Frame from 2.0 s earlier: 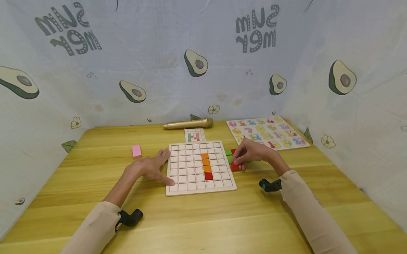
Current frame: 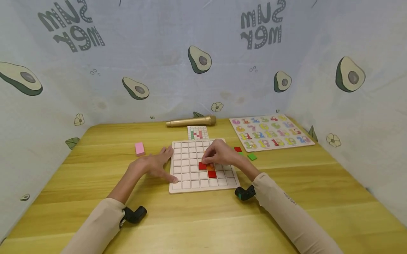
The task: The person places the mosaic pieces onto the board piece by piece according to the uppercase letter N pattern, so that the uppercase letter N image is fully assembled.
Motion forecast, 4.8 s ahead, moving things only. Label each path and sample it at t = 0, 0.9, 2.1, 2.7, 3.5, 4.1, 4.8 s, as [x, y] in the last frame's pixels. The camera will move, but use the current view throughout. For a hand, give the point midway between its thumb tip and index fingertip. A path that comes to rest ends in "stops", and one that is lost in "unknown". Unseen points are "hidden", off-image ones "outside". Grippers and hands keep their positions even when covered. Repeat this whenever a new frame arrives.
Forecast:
red square tile: [238, 149] [238, 149] [237, 149] [237, 149] [238, 149] [238, 149] [227, 149]
right hand: [210, 164] [209, 166] [244, 151] [246, 150] [246, 150] [246, 149] [234, 148]

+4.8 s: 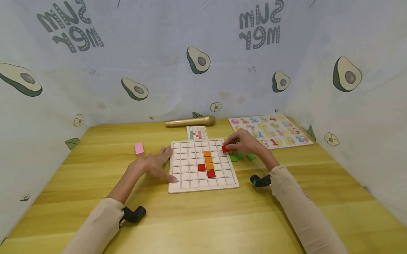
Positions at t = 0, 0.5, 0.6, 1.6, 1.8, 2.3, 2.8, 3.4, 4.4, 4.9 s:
red square tile: [226, 149] [207, 155] [202, 156] [192, 161] stops
right hand: [233, 148] [213, 154] [210, 155] [200, 160] [199, 159] [199, 161] [221, 143] [237, 150] stops

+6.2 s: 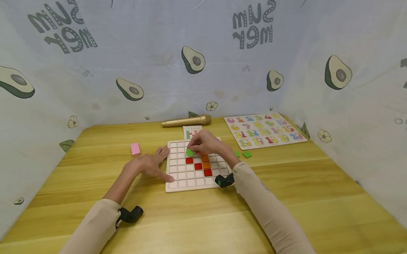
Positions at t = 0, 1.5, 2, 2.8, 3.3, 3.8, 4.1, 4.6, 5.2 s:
green square tile: [189, 152] [180, 156] stops
right hand: [196, 150] [188, 155] [191, 143] [232, 152] [236, 155] stops

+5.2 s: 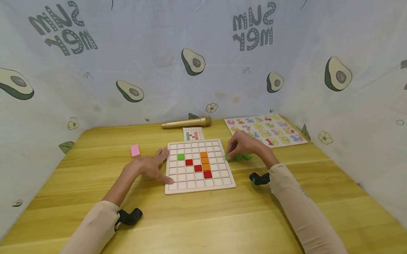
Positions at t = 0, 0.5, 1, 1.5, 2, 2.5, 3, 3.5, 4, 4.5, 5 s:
green square tile: [228, 157] [223, 155] [211, 154] [203, 157] [191, 161] [183, 161] stops
right hand: [236, 157] [229, 153] [218, 153] [209, 154] [198, 159] [190, 158] [188, 160] [188, 164] stops

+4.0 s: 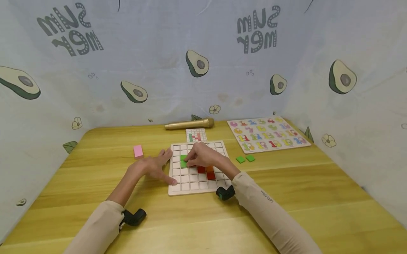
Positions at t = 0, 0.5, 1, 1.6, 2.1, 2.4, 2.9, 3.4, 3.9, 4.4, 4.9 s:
green square tile: [240, 159] [240, 159] [240, 159] [241, 159] [241, 159] [241, 159] [239, 161] [234, 162] [234, 159] [230, 155] [220, 152]
right hand: [192, 165] [192, 167] [192, 168] [204, 162] [239, 161] [247, 162] [247, 162] [242, 164] [238, 157] [236, 152] [227, 149]

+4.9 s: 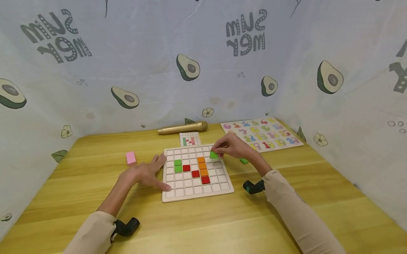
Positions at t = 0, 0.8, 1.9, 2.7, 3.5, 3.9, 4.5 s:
green square tile: [214, 155] [194, 162] [179, 174] stops
right hand: [220, 152] [200, 159] [184, 171] [185, 178] [187, 175] [211, 164] [242, 160]

